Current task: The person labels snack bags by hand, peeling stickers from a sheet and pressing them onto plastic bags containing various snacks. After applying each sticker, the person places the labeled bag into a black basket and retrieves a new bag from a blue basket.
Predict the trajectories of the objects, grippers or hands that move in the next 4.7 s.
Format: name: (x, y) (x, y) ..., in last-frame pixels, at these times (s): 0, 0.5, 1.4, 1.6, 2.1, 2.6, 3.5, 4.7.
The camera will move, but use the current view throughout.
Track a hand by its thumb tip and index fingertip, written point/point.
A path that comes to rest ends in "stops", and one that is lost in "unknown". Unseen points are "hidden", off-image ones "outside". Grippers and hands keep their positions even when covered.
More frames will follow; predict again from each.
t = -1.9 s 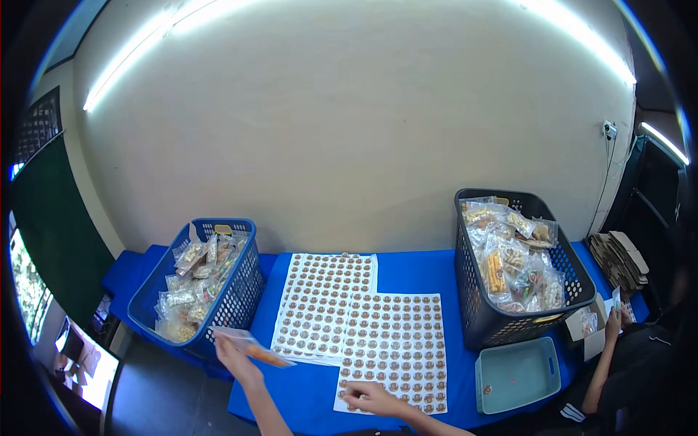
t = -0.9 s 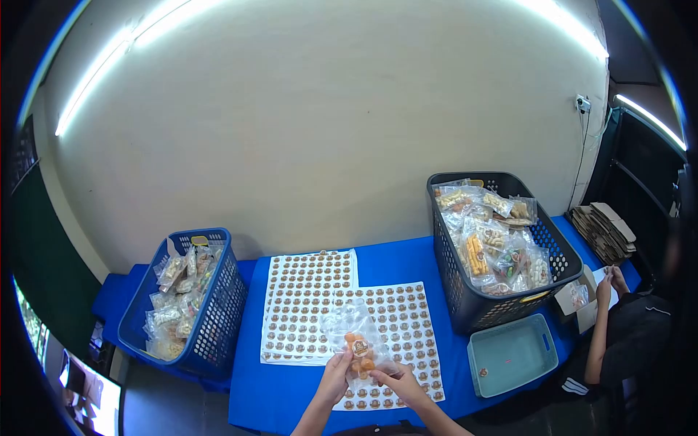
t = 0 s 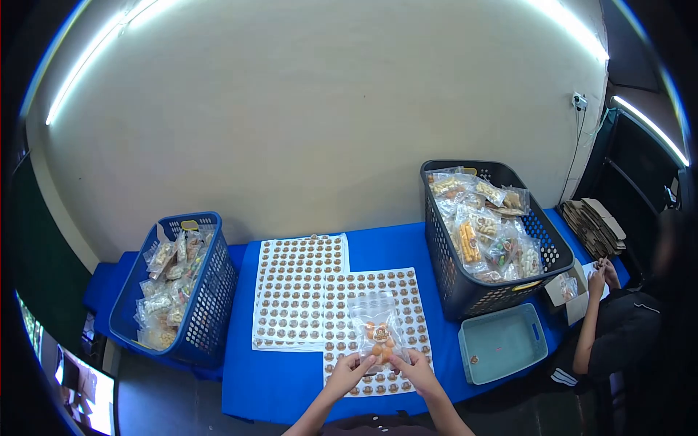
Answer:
clear bag of orange snacks: (377, 334) (399, 338) (432, 278) (492, 260) stops
left hand: (372, 359)/(375, 359) (395, 365)/(394, 375) (364, 351)/(366, 341) (331, 356)/(335, 352) (153, 306)/(154, 302) (175, 320)/(171, 314) (192, 324)/(194, 318) (246, 368)/(249, 359)
right hand: (391, 358)/(388, 359) (409, 367)/(406, 366) (450, 310)/(443, 312) (475, 283)/(472, 270) (354, 352)/(353, 348) (336, 362)/(336, 360) (299, 391)/(299, 387) (253, 374)/(254, 371)

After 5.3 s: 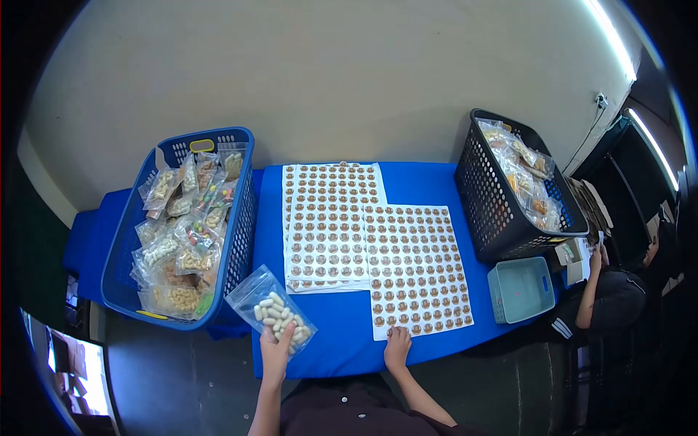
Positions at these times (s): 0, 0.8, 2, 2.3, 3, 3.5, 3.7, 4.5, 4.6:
clear bag of white oblong snacks: (272, 312) (286, 303) (327, 289) (331, 292) (338, 295) (340, 295) (347, 297) (335, 297) (333, 297)
round brown sticker: hidden (392, 332) (343, 297) (337, 302) (342, 305) (341, 305) (348, 308) (338, 308) (336, 307)
left hand: (293, 325)/(287, 313) (305, 319)/(294, 299) (327, 300)/(334, 295) (322, 301)/(334, 300) (338, 310)/(342, 302) (338, 309)/(344, 301) (347, 316)/(350, 303) (333, 307)/(340, 302) (332, 308)/(339, 303)
right hand: (389, 339)/(393, 328) (385, 331)/(391, 331) (352, 301)/(343, 289) (344, 307)/(347, 288) (348, 309)/(356, 293) (354, 301)/(367, 289) (352, 300)/(353, 295) (341, 299)/(341, 292) (341, 301)/(339, 294)

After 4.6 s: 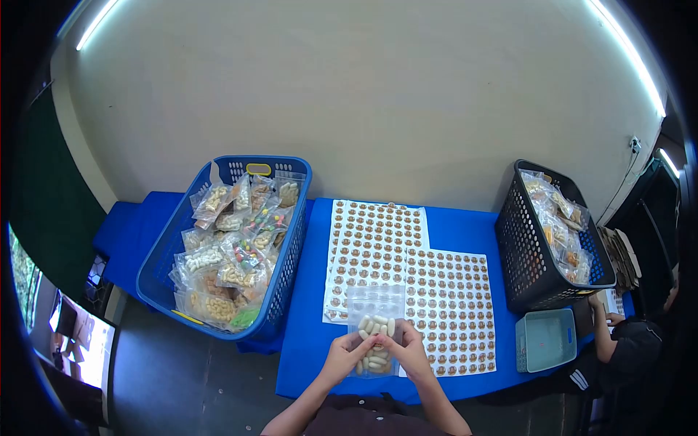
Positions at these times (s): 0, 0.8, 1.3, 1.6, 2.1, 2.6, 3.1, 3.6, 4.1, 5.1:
clear bag of white oblong snacks: (375, 330) (372, 328) (375, 332) (372, 334) (375, 336) (412, 339) (465, 338) (488, 329) (514, 299) (512, 312)
round brown sticker: (376, 340) (375, 338) (377, 340) (374, 342) (376, 345) (408, 350) (462, 345) (480, 336) hidden hidden
left hand: (373, 340)/(378, 337) (370, 339)/(376, 336) (375, 346)/(378, 339) (369, 339)/(375, 337) (369, 342)/(376, 341) (397, 313)/(403, 316) (479, 314)/(475, 315) (498, 301)/(493, 307) (512, 313)/(511, 299) (506, 296)/(501, 300)
right hand: (382, 335)/(382, 328) (377, 344)/(382, 328) (382, 337)/(382, 328) (379, 338)/(379, 332) (386, 349)/(385, 336) (425, 341)/(423, 334) (484, 320)/(486, 320) (506, 331)/(503, 332) (520, 310)/(516, 310) (519, 310)/(524, 308)

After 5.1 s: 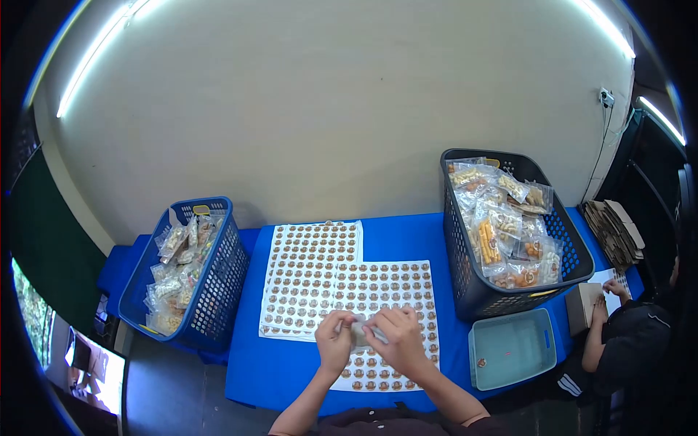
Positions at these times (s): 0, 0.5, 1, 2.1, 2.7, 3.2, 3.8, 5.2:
clear bag of white oblong snacks: (361, 332) (334, 331) (348, 337) hidden hidden hidden hidden hidden
clear bag of tan snacks: hidden hidden hidden hidden hidden hidden (206, 309) (250, 349)
left hand: (351, 315)/(353, 318) (314, 309)/(322, 316) (338, 309)/(351, 304) (228, 327)/(230, 321) (168, 311)/(165, 312) (175, 321)/(173, 326) (198, 341)/(196, 326) (237, 343)/(249, 344)
right hand: (368, 332)/(373, 330) (359, 347)/(360, 333) (387, 354)/(377, 356) (427, 340)/(422, 337) (369, 344)/(366, 342) (336, 355)/(335, 351) (269, 362)/(265, 355) (258, 370)/(261, 362)

